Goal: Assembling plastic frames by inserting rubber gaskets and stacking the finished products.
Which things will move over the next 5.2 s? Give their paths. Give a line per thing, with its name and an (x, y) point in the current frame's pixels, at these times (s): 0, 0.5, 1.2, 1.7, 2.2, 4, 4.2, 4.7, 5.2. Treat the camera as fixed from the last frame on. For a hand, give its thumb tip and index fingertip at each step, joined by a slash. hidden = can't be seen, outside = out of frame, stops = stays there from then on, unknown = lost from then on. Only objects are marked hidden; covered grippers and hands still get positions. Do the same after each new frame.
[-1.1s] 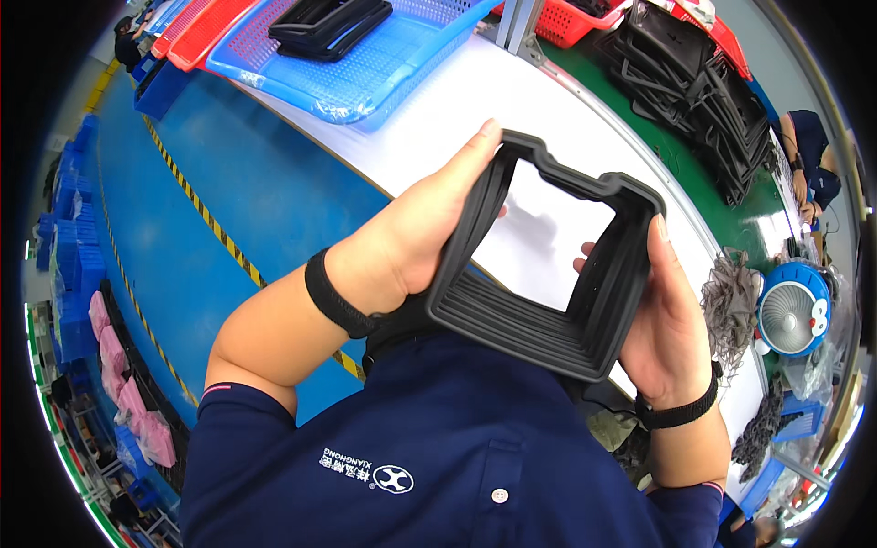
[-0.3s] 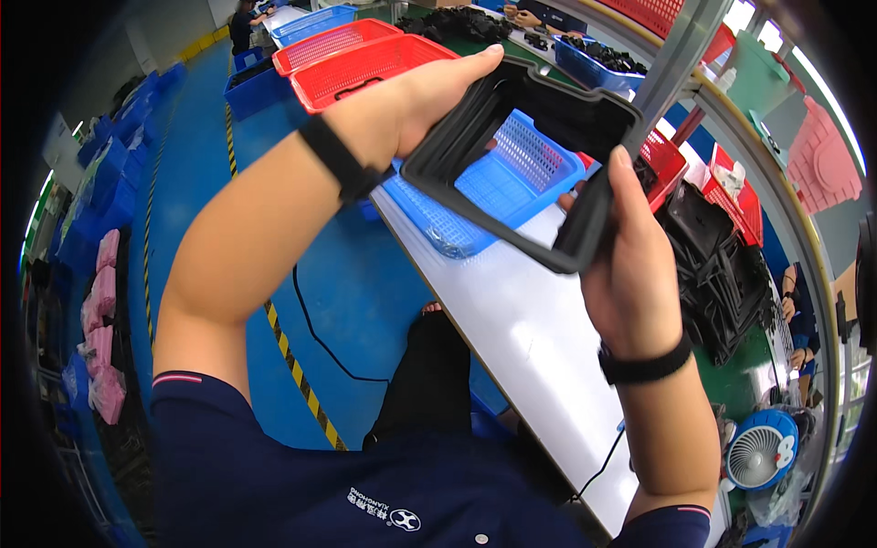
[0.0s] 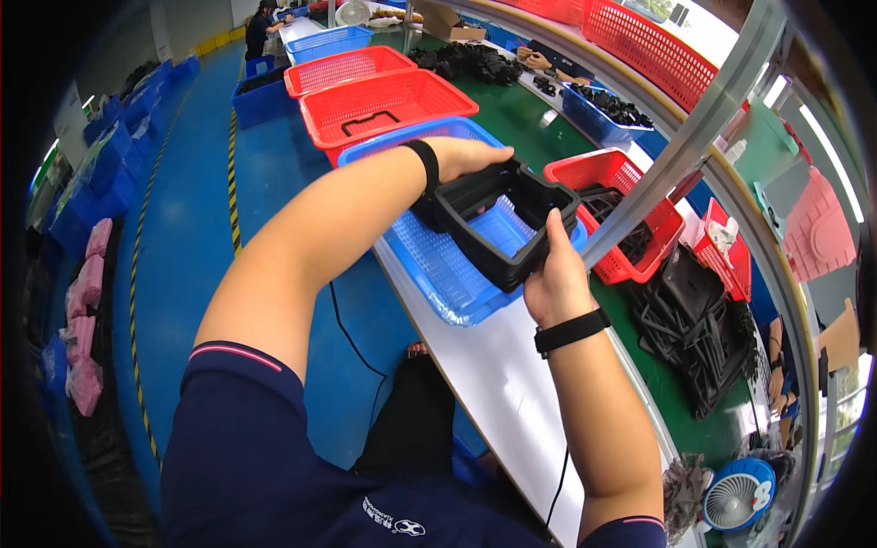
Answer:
stack of black plastic frames: (504, 222) (499, 239) (486, 240) (495, 235) stops
bunch of thin black rubber gaskets: hidden hidden hidden hidden (610, 225) (626, 269) (484, 99) (357, 112) (357, 112)
left hand: (515, 155)/(507, 185) (511, 185)/(499, 194) (500, 191)/(492, 188) (480, 209)/(486, 210) (290, 266)/(296, 253) (323, 302)/(332, 294) (348, 320)/(356, 311) (325, 330)/(332, 333) (361, 325)/(365, 315)
right hand: (559, 207)/(537, 204) (533, 213)/(514, 210) (621, 320)/(625, 300) (628, 229)/(637, 221) (627, 236)/(639, 229) (641, 198)/(629, 175) (511, 29)/(511, 50) (590, 240)/(590, 238) (625, 271)/(621, 261)

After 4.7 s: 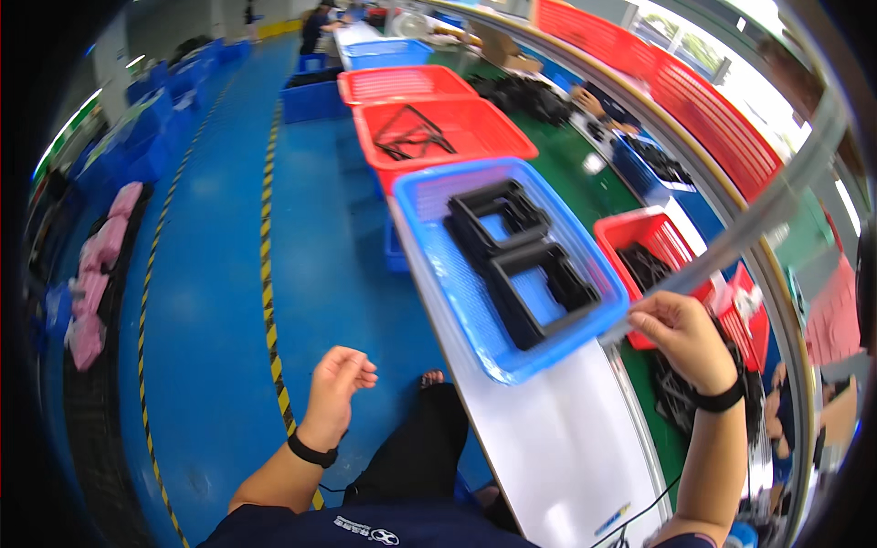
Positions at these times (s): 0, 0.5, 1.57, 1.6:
left hand: (359, 357)/(365, 361) (396, 359)/(401, 348) (427, 383)/(427, 387) (430, 387)/(431, 389)
right hand: (637, 312)/(635, 308) (655, 336)/(652, 325) (691, 371)/(695, 365) (701, 376)/(709, 366)

